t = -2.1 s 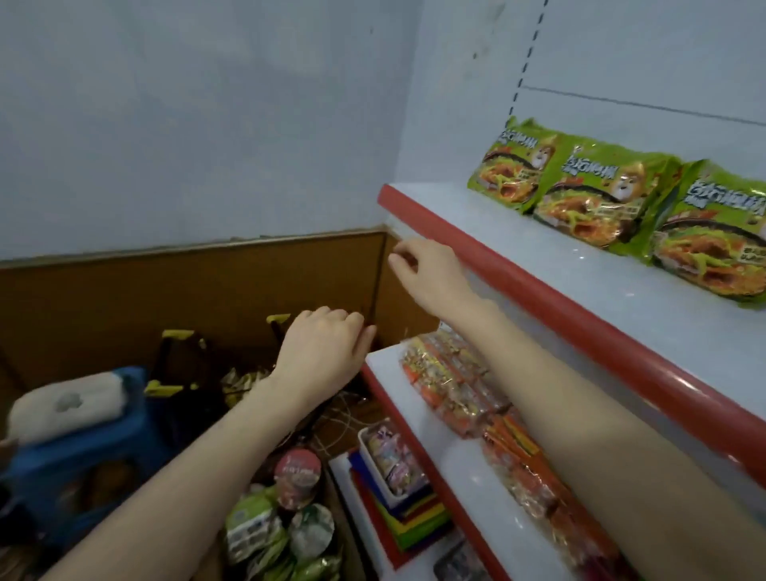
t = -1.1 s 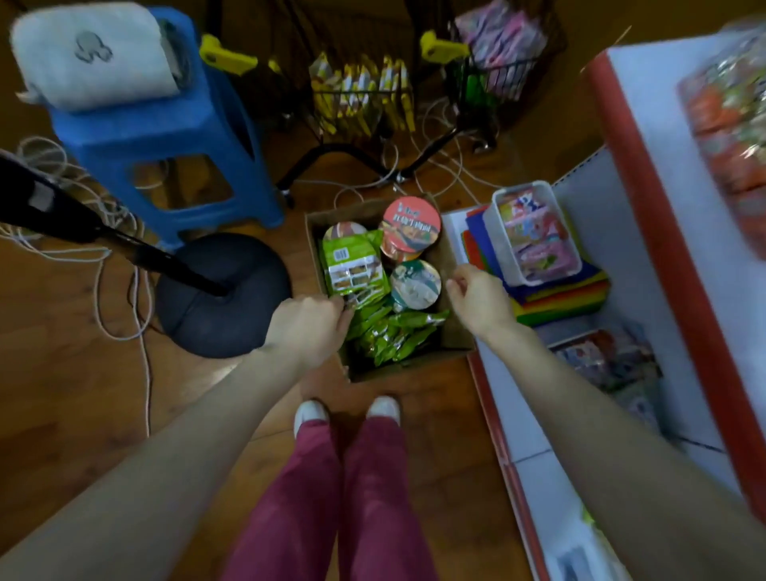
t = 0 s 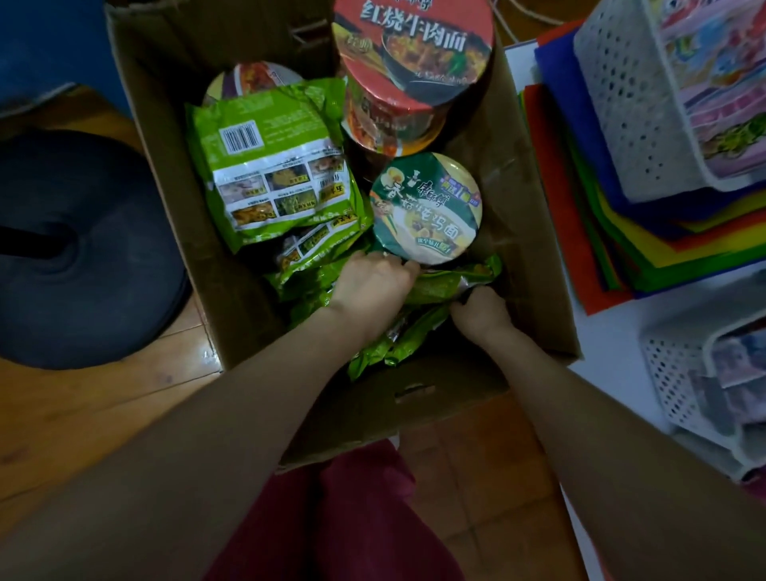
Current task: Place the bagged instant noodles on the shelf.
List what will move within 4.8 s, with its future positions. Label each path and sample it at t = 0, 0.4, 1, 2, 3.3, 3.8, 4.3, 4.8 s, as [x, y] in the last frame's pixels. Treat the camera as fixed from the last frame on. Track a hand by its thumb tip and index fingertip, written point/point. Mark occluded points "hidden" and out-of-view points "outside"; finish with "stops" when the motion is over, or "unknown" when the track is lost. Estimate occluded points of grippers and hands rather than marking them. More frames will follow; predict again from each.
green instant noodle bag: [419, 333] [414, 335] [436, 330] hidden hidden hidden hidden hidden
green instant noodle bag: [445, 283] [427, 280] [368, 273] hidden hidden hidden hidden hidden
left hand: [392, 281]/[403, 262] [357, 311]/[359, 293] [319, 275]/[313, 264] unknown
right hand: [455, 301]/[454, 303] [439, 300]/[439, 306] [466, 303]/[466, 308] unknown

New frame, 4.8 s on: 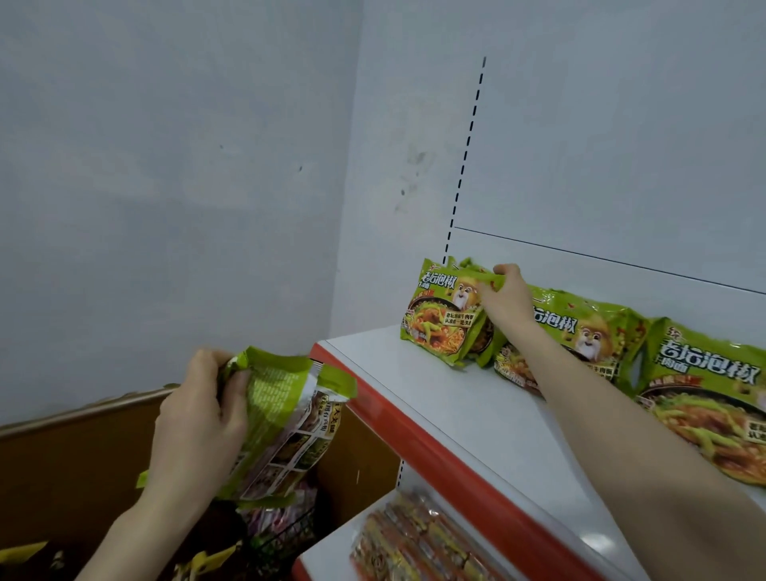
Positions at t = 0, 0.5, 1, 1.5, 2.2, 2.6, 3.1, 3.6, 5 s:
green instant noodle bag: [446, 314] [450, 313] [451, 317] [427, 327] stops
green instant noodle bag: [281, 428] [291, 416] [287, 418] [309, 362] [363, 375] [404, 395] [526, 307] [565, 349] [547, 346]
left hand: [247, 369]/[245, 382] [255, 360]/[250, 365] [252, 360]/[246, 366] [240, 306]/[236, 310] [301, 508]/[316, 464] [317, 433]/[307, 405] [464, 345]/[436, 320] [493, 432]/[470, 431] [476, 474]/[440, 484]
right hand: [481, 282]/[494, 267] [474, 299]/[487, 278] [487, 304]/[502, 280] [398, 277]/[401, 331] [420, 355]/[419, 321] [470, 377]/[470, 339] [563, 345]/[563, 333] [596, 369]/[605, 374] [534, 367]/[540, 360]

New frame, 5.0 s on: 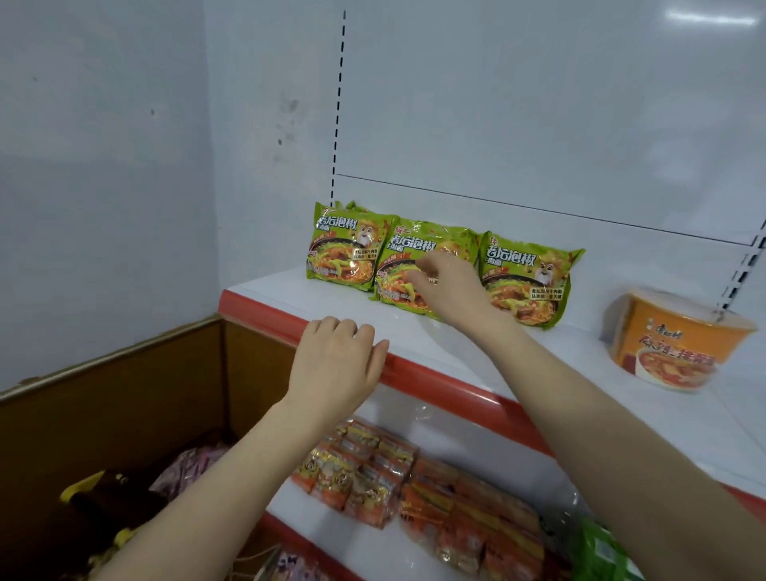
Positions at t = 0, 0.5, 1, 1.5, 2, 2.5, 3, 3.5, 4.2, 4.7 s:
green instant noodle bag: hidden outside outside outside outside outside outside outside outside [288, 352]
green instant noodle bag: hidden hidden outside outside outside outside outside outside outside [479, 372]
left hand: [380, 340]/[357, 357] [148, 562]/outside outside outside outside outside outside outside outside [208, 325]/[199, 330]
right hand: [410, 268]/[414, 265] [179, 428]/[182, 415] outside outside outside outside outside outside outside/[297, 560] [483, 321]/[480, 290]

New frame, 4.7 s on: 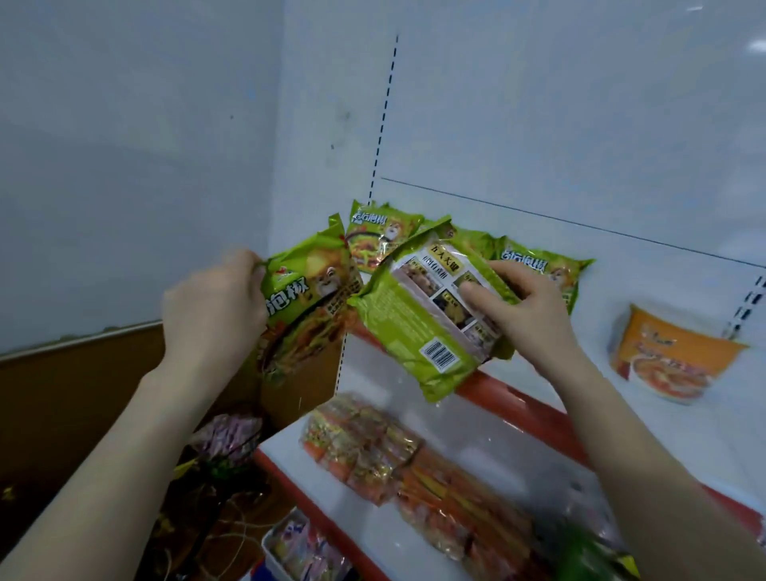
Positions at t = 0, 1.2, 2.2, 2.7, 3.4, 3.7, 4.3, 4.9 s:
green instant noodle bag: [305, 300] [400, 260] [405, 259] [392, 258] [398, 262] [400, 264] [398, 263] [436, 263]
green instant noodle bag: [431, 309] [506, 328] [505, 334] [537, 278] [519, 288] [522, 288] [526, 288] [537, 291]
left hand: [250, 268]/[243, 271] [389, 205]/[381, 208] [396, 199]/[389, 203] [388, 198]/[381, 202] [400, 199]/[392, 202] [402, 201]/[394, 205] [401, 200]/[393, 204] [447, 193]/[444, 194]
right hand: [456, 287]/[463, 268] [512, 319]/[506, 318] [531, 319]/[543, 328] [550, 239]/[530, 233] [533, 258]/[553, 243] [529, 301]/[547, 319] [544, 300]/[549, 316] [513, 265]/[519, 244]

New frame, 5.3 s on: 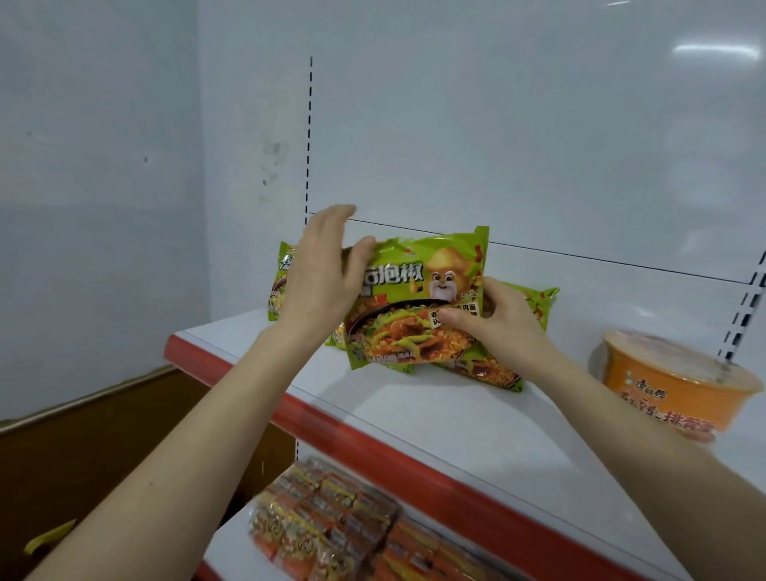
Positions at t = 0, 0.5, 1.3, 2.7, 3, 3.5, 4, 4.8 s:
green instant noodle bag: [415, 302] [386, 236] [295, 295] [299, 289] stops
left hand: [369, 236]/[351, 207] [318, 341]/[305, 361] [284, 352]/[291, 364] [98, 570]/outside outside outside outside outside
right hand: [436, 308]/[445, 287] [388, 255]/[394, 257] [291, 309]/[316, 302] [69, 439]/[73, 428] outside outside outside outside

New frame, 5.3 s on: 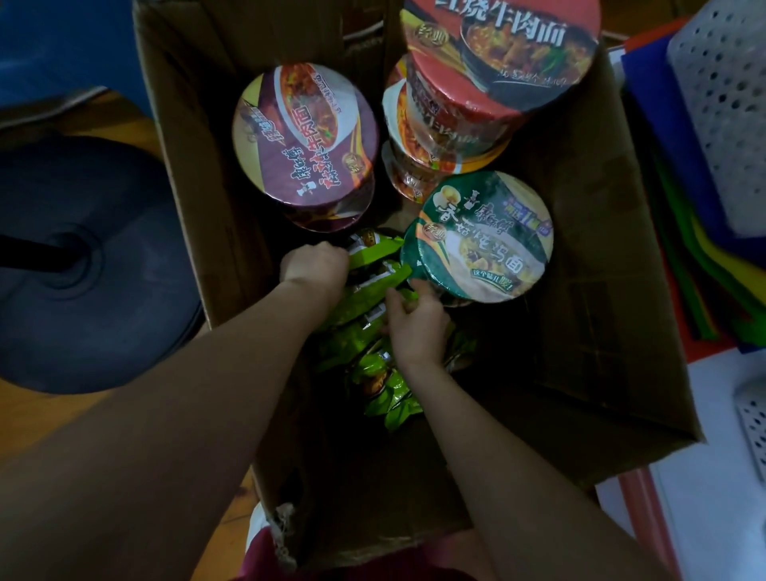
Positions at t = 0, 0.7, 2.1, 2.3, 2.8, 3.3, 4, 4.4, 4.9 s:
green instant noodle bag: [371, 252] [392, 231] hidden hidden hidden hidden hidden hidden hidden
green instant noodle bag: [357, 332] [372, 347] hidden hidden hidden hidden hidden hidden hidden
left hand: [321, 263]/[329, 256] [319, 281]/[322, 266] unknown
right hand: [387, 286]/[404, 279] [411, 334]/[416, 339] unknown

